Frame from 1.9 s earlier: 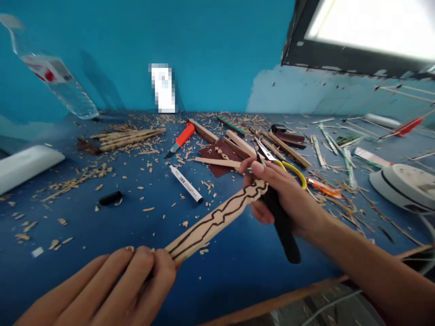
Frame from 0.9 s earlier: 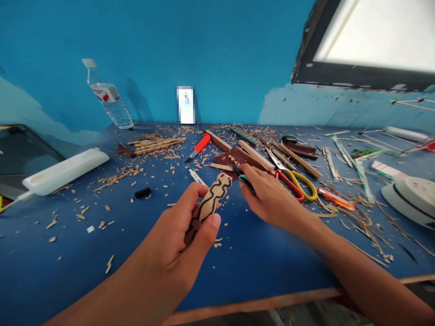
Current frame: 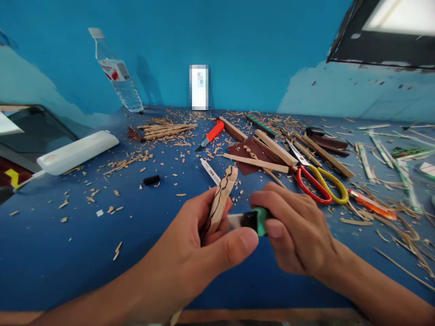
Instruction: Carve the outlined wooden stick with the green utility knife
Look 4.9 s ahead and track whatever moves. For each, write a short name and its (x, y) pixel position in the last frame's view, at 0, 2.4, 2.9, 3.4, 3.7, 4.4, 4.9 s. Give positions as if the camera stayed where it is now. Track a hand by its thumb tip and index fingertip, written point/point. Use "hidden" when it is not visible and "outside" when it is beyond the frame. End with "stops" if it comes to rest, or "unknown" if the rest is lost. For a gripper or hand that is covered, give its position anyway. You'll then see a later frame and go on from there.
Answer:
wooden stick with black outlines: (215, 216) hidden hidden (249, 217) (265, 208) (249, 206) (242, 200)
green and black utility knife: (262, 222) (286, 213) (298, 234) (317, 229) (319, 230) (290, 209) (267, 203)
right hand: (260, 222)/(247, 213) (275, 207)/(274, 212) (269, 212)/(276, 217) (287, 184)/(284, 201) (292, 179)/(288, 194) (272, 220)/(267, 202) (260, 204)/(260, 204)

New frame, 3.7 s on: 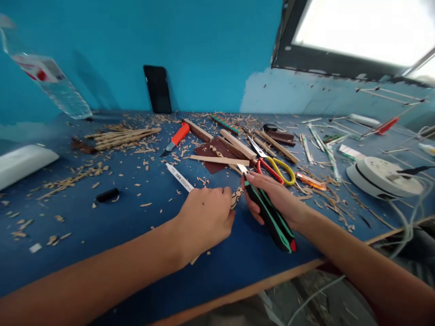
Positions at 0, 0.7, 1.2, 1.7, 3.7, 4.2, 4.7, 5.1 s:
wooden stick with black outlines: (230, 203) (202, 205) (199, 200) (185, 205) hidden hidden hidden (187, 233)
green and black utility knife: (269, 212) (237, 200) (224, 198) (208, 187) (224, 199) (221, 200) (238, 174) (232, 197)
left hand: (230, 206)/(227, 205) (210, 202)/(214, 204) (215, 196)/(212, 203) (207, 179)/(198, 196) unknown
right hand: (246, 173)/(246, 186) (224, 212)/(219, 198) (216, 201)/(219, 200) (201, 191)/(209, 185) (206, 210)/(215, 202) (206, 210)/(214, 201) (233, 174)/(220, 173) (211, 186)/(206, 181)

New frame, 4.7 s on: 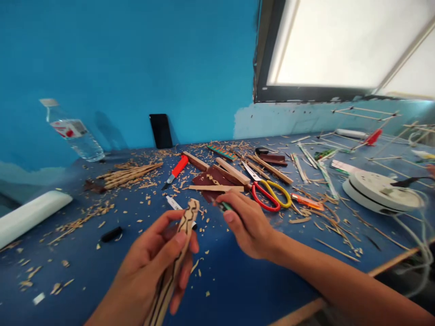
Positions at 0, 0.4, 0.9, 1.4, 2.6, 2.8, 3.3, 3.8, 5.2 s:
wooden stick with black outlines: hidden (183, 271) (188, 259) (185, 263) (172, 292) (172, 284) (162, 276) (177, 255) (176, 255)
green and black utility knife: (228, 207) (220, 232) (217, 232) (216, 233) (221, 236) (220, 236) (211, 249) (207, 258) (215, 249)
right hand: (221, 210)/(214, 207) (202, 224)/(199, 218) (202, 241)/(200, 226) (202, 252)/(200, 230) (207, 237)/(203, 225) (209, 233)/(202, 220) (201, 262)/(198, 243) (193, 262)/(201, 248) (201, 251)/(206, 243)

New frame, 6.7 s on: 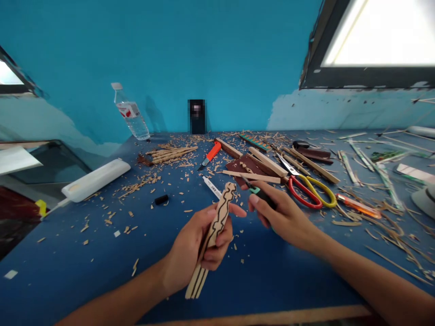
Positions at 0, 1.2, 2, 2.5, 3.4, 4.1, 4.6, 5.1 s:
wooden stick with black outlines: (213, 237) (223, 213) (222, 210) (219, 226) (221, 207) (225, 211) (256, 213) (255, 211)
green and black utility knife: (260, 195) (248, 225) (244, 219) (246, 218) (241, 219) (275, 202) (320, 213) (307, 221)
left hand: (223, 208)/(240, 220) (240, 220)/(237, 212) (232, 214)/(227, 208) (233, 217)/(227, 205) (227, 213)/(224, 203) (224, 213)/(232, 220) (253, 216)/(260, 231) (253, 206)/(265, 211)
right hand: (247, 199)/(240, 190) (244, 234)/(236, 212) (242, 225)/(237, 204) (243, 224)/(236, 204) (239, 225)/(235, 205) (261, 212)/(256, 196) (312, 220)/(294, 199) (298, 223)/(289, 220)

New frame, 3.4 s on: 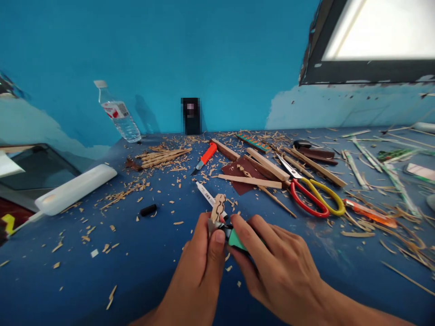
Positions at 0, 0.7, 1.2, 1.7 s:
wooden stick with black outlines: (215, 222) (219, 229) (255, 228) (255, 224)
green and black utility knife: (237, 240) (278, 219) (333, 229) (316, 235)
left hand: (221, 232)/(219, 216) (217, 233)/(228, 238) (252, 232)/(261, 249) (252, 219)/(266, 224)
right hand: (235, 247)/(230, 222) (262, 231)/(255, 210) (323, 238)/(300, 211) (305, 238)/(294, 234)

